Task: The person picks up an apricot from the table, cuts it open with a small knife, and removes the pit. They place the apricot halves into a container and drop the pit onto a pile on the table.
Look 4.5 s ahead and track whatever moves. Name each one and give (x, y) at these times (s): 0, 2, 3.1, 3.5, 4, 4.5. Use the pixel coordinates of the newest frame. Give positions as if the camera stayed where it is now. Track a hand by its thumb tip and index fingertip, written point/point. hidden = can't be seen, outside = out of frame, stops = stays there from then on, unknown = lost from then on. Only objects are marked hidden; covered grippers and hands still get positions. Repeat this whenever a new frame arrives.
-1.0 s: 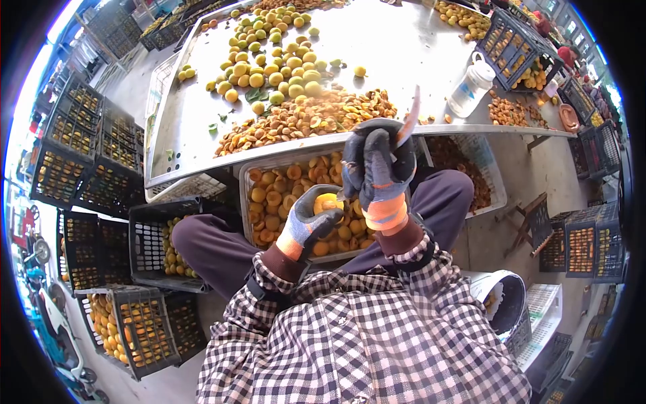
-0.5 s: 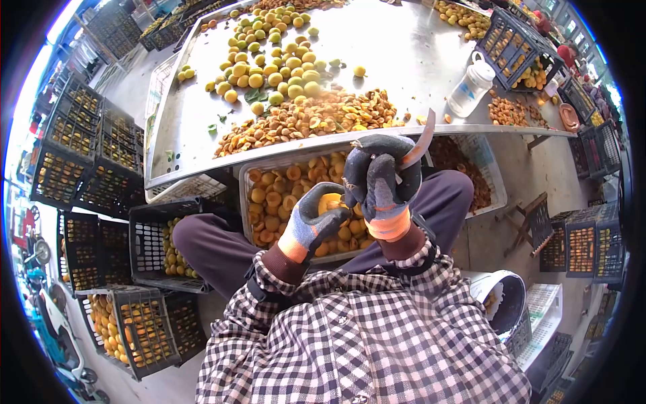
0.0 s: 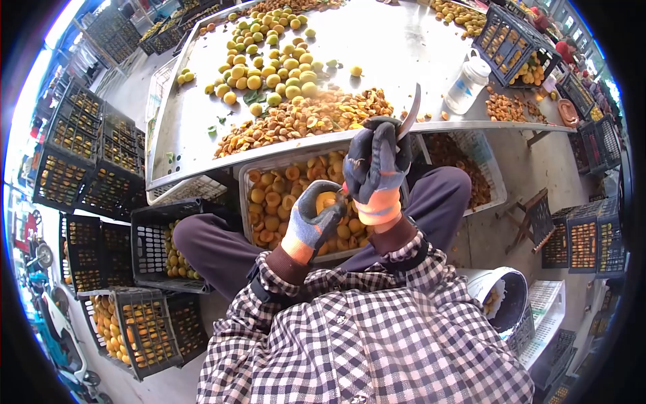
small curved knife: (405, 127) (302, 62) (347, 60) (349, 65) (350, 44) (326, 11)
yellow-orange apricot: (327, 203) (277, 118) (291, 101) (290, 105) (297, 94) (290, 89)
left hand: (343, 206)/(339, 192) (287, 121)/(283, 106) (301, 109)/(300, 90) (301, 111)/(298, 96) (302, 97)/(305, 87) (299, 90)/(297, 77)
right hand: (381, 127)/(368, 126) (288, 78)/(296, 62) (325, 59)/(326, 67) (335, 64)/(332, 73) (330, 48)/(326, 51) (300, 19)/(298, 24)

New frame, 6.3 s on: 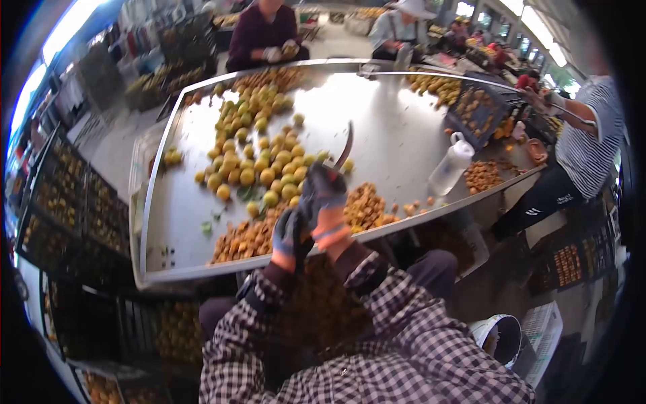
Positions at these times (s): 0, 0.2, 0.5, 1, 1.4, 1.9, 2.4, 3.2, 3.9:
small curved knife: (338, 165) (335, 163) (333, 171) (333, 162) (288, 209) (299, 198) (302, 197) (343, 197) (276, 145)
yellow-orange apricot: hidden hidden (297, 233) (293, 228) (290, 224) (274, 206) (274, 202) hidden hidden
left hand: (310, 235)/(299, 213) (309, 231)/(299, 213) (312, 234)/(307, 214) (283, 204)/(288, 204) (275, 203)/(276, 197) (261, 197)/(274, 191) (263, 195)/(267, 186) (319, 291)/(318, 285) (260, 204)/(261, 195)
right hand: (312, 170)/(310, 177) (310, 168)/(311, 171) (310, 175)/(314, 185) (308, 163)/(308, 172) (287, 207)/(284, 214) (285, 220)/(286, 209) (291, 210)/(289, 206) (339, 214)/(339, 206) (279, 157)/(280, 151)

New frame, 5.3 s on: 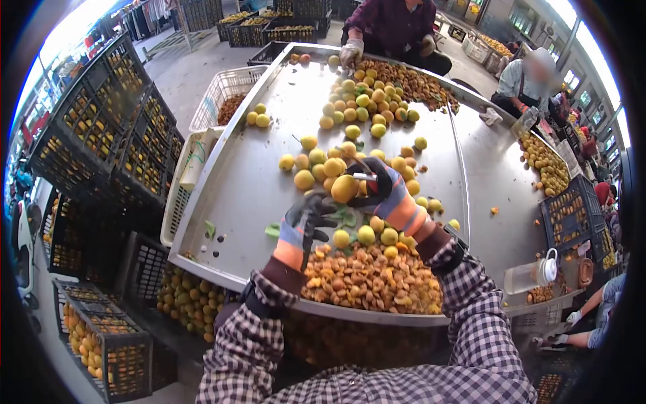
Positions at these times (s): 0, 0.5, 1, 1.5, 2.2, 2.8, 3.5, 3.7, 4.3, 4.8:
small curved knife: (365, 174) (397, 265) (421, 369) outside (418, 398) (430, 401) (424, 370) hidden hidden hidden
yellow-orange apricot: (344, 189) (354, 261) (400, 365) outside outside outside (434, 402) (439, 387) (439, 354) (428, 371)
left hand: (317, 200)/(326, 196) (368, 281)/(363, 234) (411, 384)/(424, 340) outside/(440, 403) outside outside outside/(450, 385) (445, 391)/(447, 376) (444, 363)/(441, 348) (433, 372)/(435, 361)
right hand: (347, 204)/(352, 167) (401, 291)/(400, 271) (416, 382)/(427, 374) outside outside/(416, 400) outside (407, 386)/(415, 375) (416, 385)/(425, 378) (428, 366)/(459, 346) (415, 386)/(442, 371)

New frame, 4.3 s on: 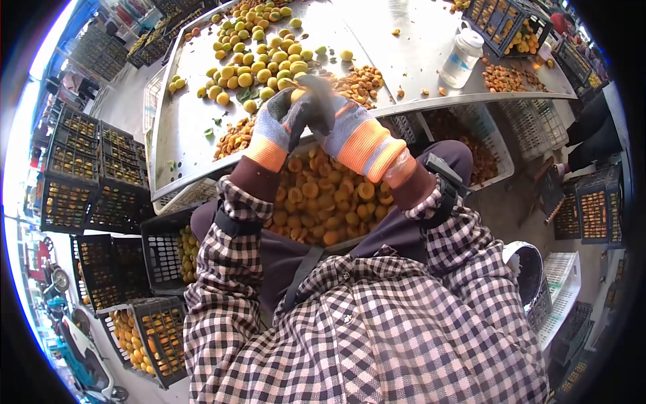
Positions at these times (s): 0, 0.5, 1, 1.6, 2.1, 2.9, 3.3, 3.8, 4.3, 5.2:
small curved knife: hidden hidden (323, 149) (374, 103) (383, 75) (390, 83) (369, 85) (326, 64) (304, 65) (262, 62)
yellow-orange apricot: (300, 97) (308, 121) (316, 153) (300, 172) (334, 181) hidden hidden hidden hidden (256, 77)
left hand: (310, 100)/(312, 98) (320, 122)/(322, 117) (313, 155)/(318, 140) (310, 182)/(309, 154) (345, 192)/(338, 166) (348, 166)/(346, 146) (339, 151)/(337, 138) (318, 118)/(318, 102) (295, 101)/(294, 85) (248, 68)/(257, 73)
right hand: (312, 121)/(305, 76) (318, 150)/(312, 108) (317, 176)/(312, 134) (357, 107)/(351, 109) (351, 103)/(338, 94) (376, 89)/(365, 90) (356, 86)/(347, 88) (329, 60)/(321, 71) (296, 63)/(293, 66) (258, 71)/(258, 64)

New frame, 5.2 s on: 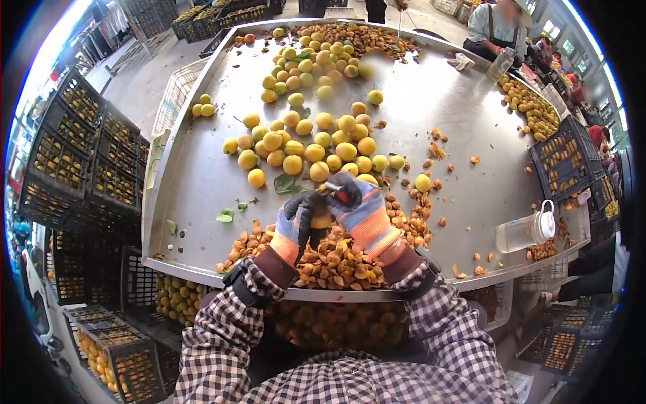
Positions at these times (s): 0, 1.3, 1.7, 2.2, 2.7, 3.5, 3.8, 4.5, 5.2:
small curved knife: (334, 189) (341, 204) (330, 220) (377, 233) (396, 253) (364, 90) (309, 71) (339, 57) (325, 66)
left hand: (313, 201)/(321, 202) (327, 222)/(335, 203) (316, 227)/(326, 205) (342, 288)/(355, 276) (353, 334)/(361, 325) (303, 249)/(316, 232) (290, 248)/(302, 227) (296, 247)/(308, 225) (302, 246)/(314, 224)
right hand: (324, 202)/(328, 190) (338, 226)/(341, 210) (327, 230)/(336, 222) (375, 246)/(378, 235) (386, 273)/(391, 255) (362, 104)/(365, 97) (309, 79)/(311, 71) (335, 65)/(337, 59) (323, 79)/(331, 70)

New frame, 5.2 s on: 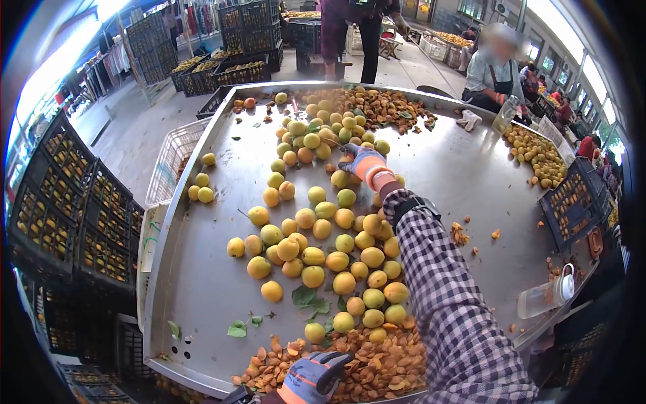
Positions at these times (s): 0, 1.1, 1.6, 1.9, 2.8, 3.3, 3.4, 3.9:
small curved knife: (341, 147) (430, 402) outside hidden hidden hidden hidden outside
left hand: (338, 377)/(350, 356) outside/(374, 397) outside unknown
right hand: (340, 163)/(347, 152) outside/(410, 400) outside unknown

